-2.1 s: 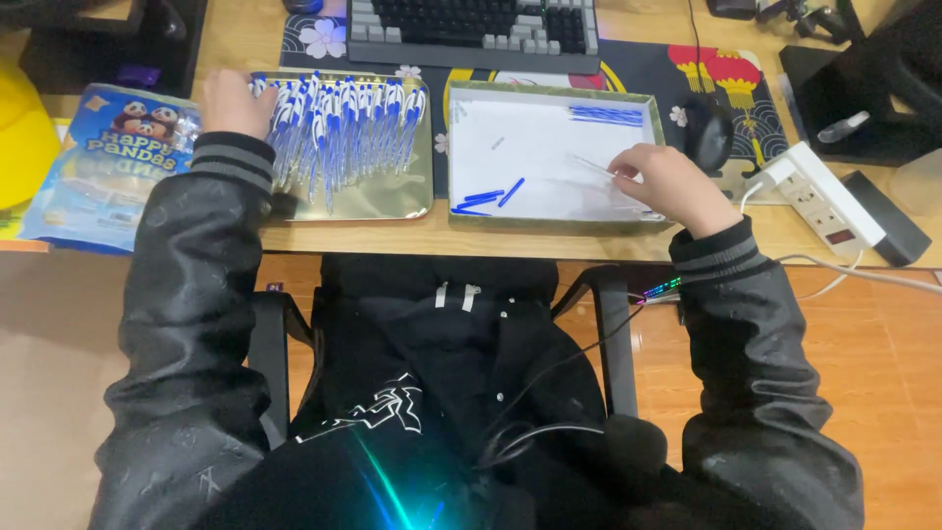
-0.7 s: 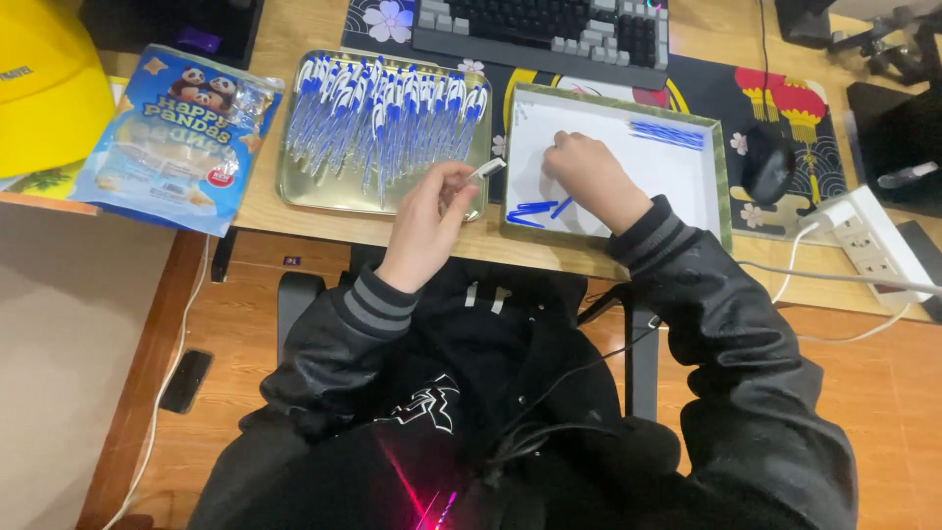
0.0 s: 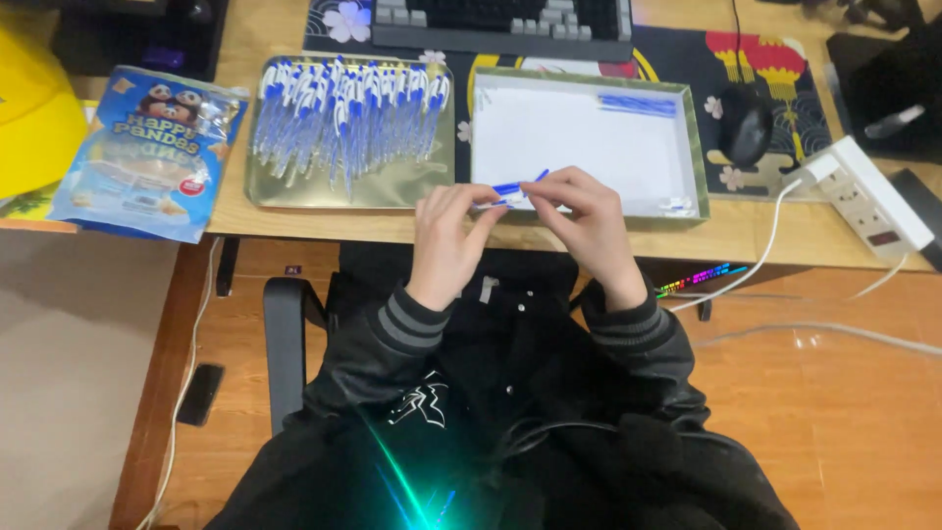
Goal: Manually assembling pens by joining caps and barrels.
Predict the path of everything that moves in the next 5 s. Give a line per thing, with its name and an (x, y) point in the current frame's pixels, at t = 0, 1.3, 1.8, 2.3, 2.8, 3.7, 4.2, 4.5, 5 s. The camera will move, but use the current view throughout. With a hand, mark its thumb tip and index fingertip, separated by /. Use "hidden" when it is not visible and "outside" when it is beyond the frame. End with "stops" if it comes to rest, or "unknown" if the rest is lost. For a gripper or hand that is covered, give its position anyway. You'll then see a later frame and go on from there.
clear pen barrel with white clip: (489, 206) (498, 207) (485, 216) (487, 215) (471, 201) (474, 221) (465, 218) (461, 212) (472, 214)
thin blue ink refill: hidden hidden hidden hidden (581, 116) (550, 165) hidden hidden hidden
left hand: (503, 210)/(498, 200) (503, 219)/(495, 211) (511, 220)/(502, 206) (506, 217)/(500, 203) (483, 201)/(495, 172) (500, 213)/(503, 204) (489, 207)/(495, 195) (486, 203)/(493, 192) (498, 208)/(501, 197)
right hand: (529, 197)/(522, 186) (526, 209)/(519, 196) (581, 123)/(575, 120) (626, 108)/(632, 103) (583, 120)/(567, 110) (528, 177)/(531, 161) (549, 160)/(542, 156) (546, 186)/(539, 177) (550, 184)/(536, 163)

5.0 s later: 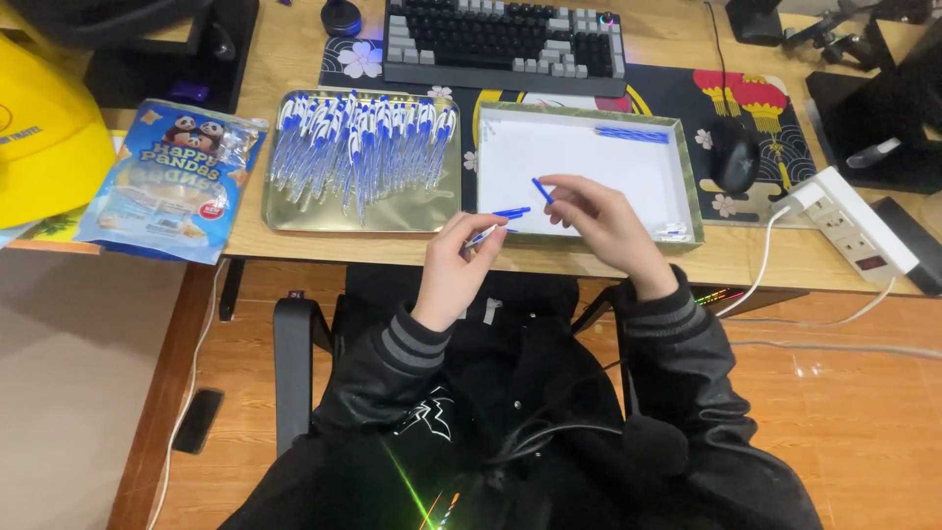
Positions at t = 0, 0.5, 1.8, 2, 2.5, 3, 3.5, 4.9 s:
clear pen barrel with white clip: (478, 237) (477, 241) (492, 250) (490, 254) (490, 251) (489, 249) (471, 244) hidden
blue pen plunger cap: (543, 191) (511, 241) (523, 236) (523, 235) (520, 238) (503, 243) hidden hidden
left hand: (502, 231)/(506, 221) (501, 236)/(505, 226) (511, 248)/(513, 229) (509, 248)/(512, 235) (513, 248)/(518, 230) (504, 250)/(507, 238) (488, 244)/(487, 227) (273, 119)/(280, 130)
right hand: (551, 209)/(538, 190) (517, 245)/(508, 237) (527, 232)/(533, 217) (525, 234)/(532, 221) (523, 235)/(527, 224) (511, 246)/(508, 235) (563, 208)/(546, 197) (579, 185)/(571, 171)

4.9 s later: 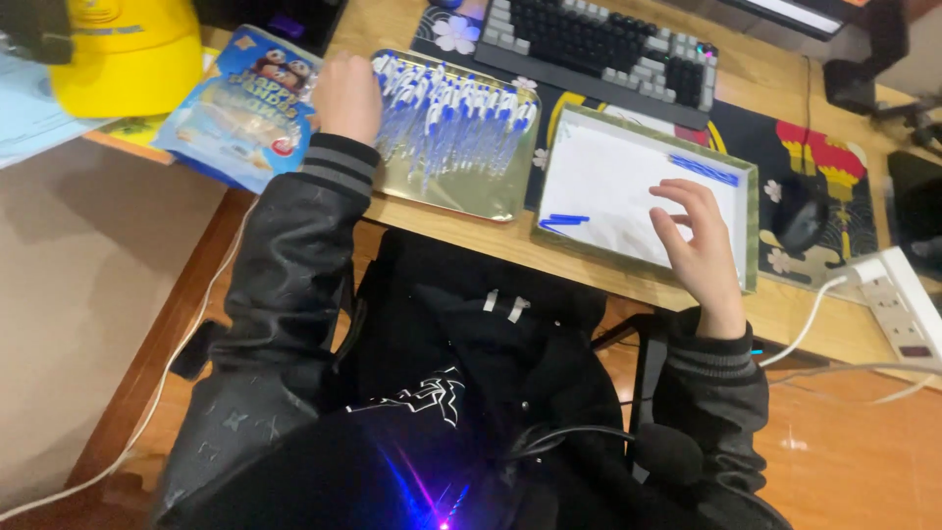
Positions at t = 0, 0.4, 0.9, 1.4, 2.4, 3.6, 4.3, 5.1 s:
clear pen barrel with white clip: hidden hidden hidden (635, 200) (506, 236) (550, 273) stops
left hand: (359, 74)/(362, 86) (369, 72)/(363, 65) (389, 65)/(392, 72) (582, 222)/(598, 194) (513, 243)/(496, 235) (561, 276)/(569, 265) stops
right hand: (658, 209)/(650, 194) (701, 254)/(697, 257) (694, 259)/(688, 261) (638, 204)/(638, 185) (579, 140)/(584, 140) (579, 276)/(568, 269) (672, 191)/(667, 183) (718, 179)/(716, 173)

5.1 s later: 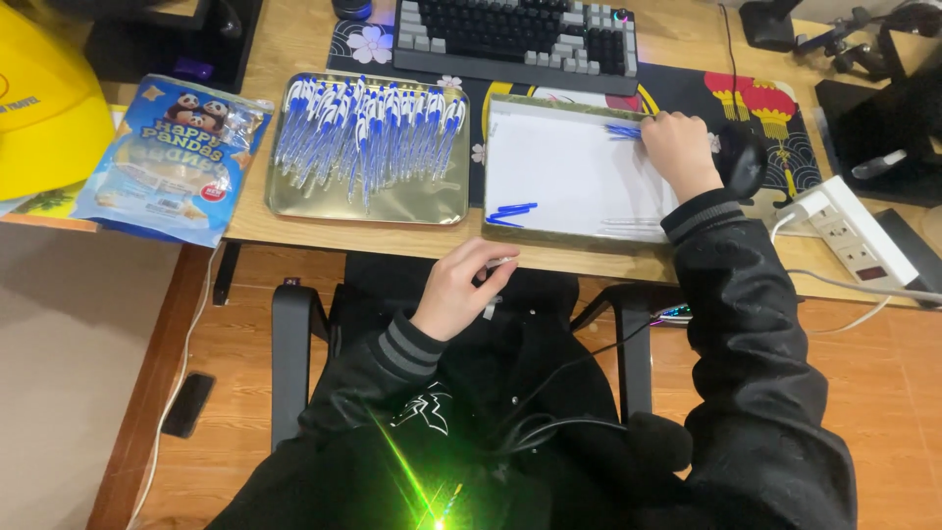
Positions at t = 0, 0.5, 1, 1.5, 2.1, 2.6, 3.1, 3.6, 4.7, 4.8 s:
clear pen barrel with white clip: (496, 264) (473, 249) (470, 252) (473, 261) (471, 252) (467, 248) (493, 196) (502, 199) (515, 203) (516, 205)
thin blue ink refill: hidden (570, 164) (525, 240) (535, 243) hidden hidden hidden hidden hidden hidden
blue pen plunger cap: (518, 206) (518, 206) (518, 206) (518, 206) (518, 206) (504, 214) (545, 169) (553, 180) stops
left hand: (511, 265)/(518, 251) (492, 248)/(496, 229) (488, 249)/(497, 237) (494, 255)/(500, 245) (487, 251)/(492, 235) (484, 245)/(489, 228) (506, 195)/(516, 170) (514, 199)/(527, 175) (521, 203)/(532, 185) (523, 204)/(535, 185)
right hand: (654, 139)/(651, 134) (585, 172)/(573, 160) (552, 238)/(536, 230) (572, 235)/(565, 230) (524, 208)/(514, 193) (509, 217)/(504, 207) (556, 161)/(559, 142) (563, 172)/(565, 154) (559, 183)/(568, 166) (555, 187)/(563, 169)

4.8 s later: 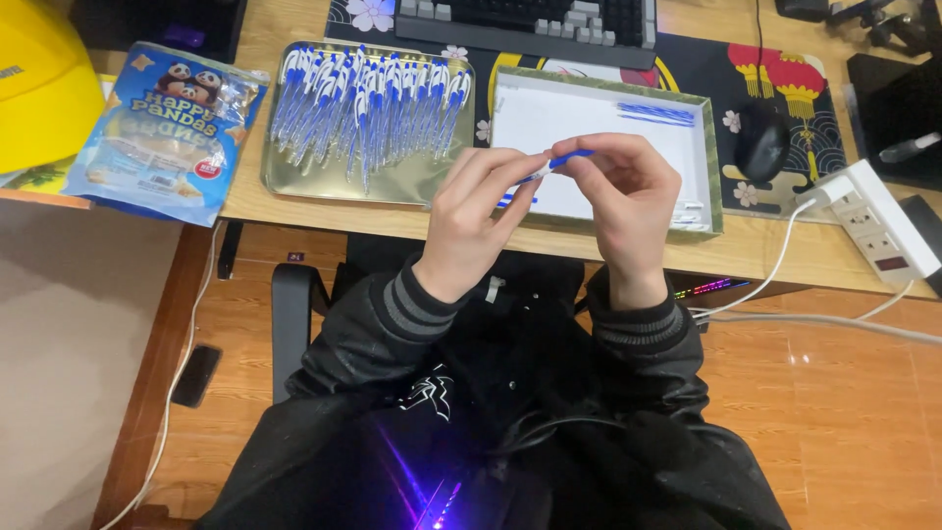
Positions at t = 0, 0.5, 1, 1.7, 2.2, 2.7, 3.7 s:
clear pen barrel with white clip: (525, 177) (487, 209) (501, 230) (503, 245) (313, 118) hidden hidden
blue pen plunger cap: (571, 156) (537, 201) (544, 219) hidden hidden hidden hidden
left hand: (533, 176)/(547, 155) (527, 196)/(538, 180) (524, 227)/(540, 206) (530, 248)/(546, 234) (348, 112)/(342, 99) (326, 60)/(305, 68) (449, 118)/(455, 120)
right hand: (568, 157)/(577, 138) (538, 199)/(536, 171) (617, 215)/(615, 163) (537, 259)/(562, 164) (631, 198)/(658, 138) (613, 183)/(613, 177) (642, 173)/(642, 174)

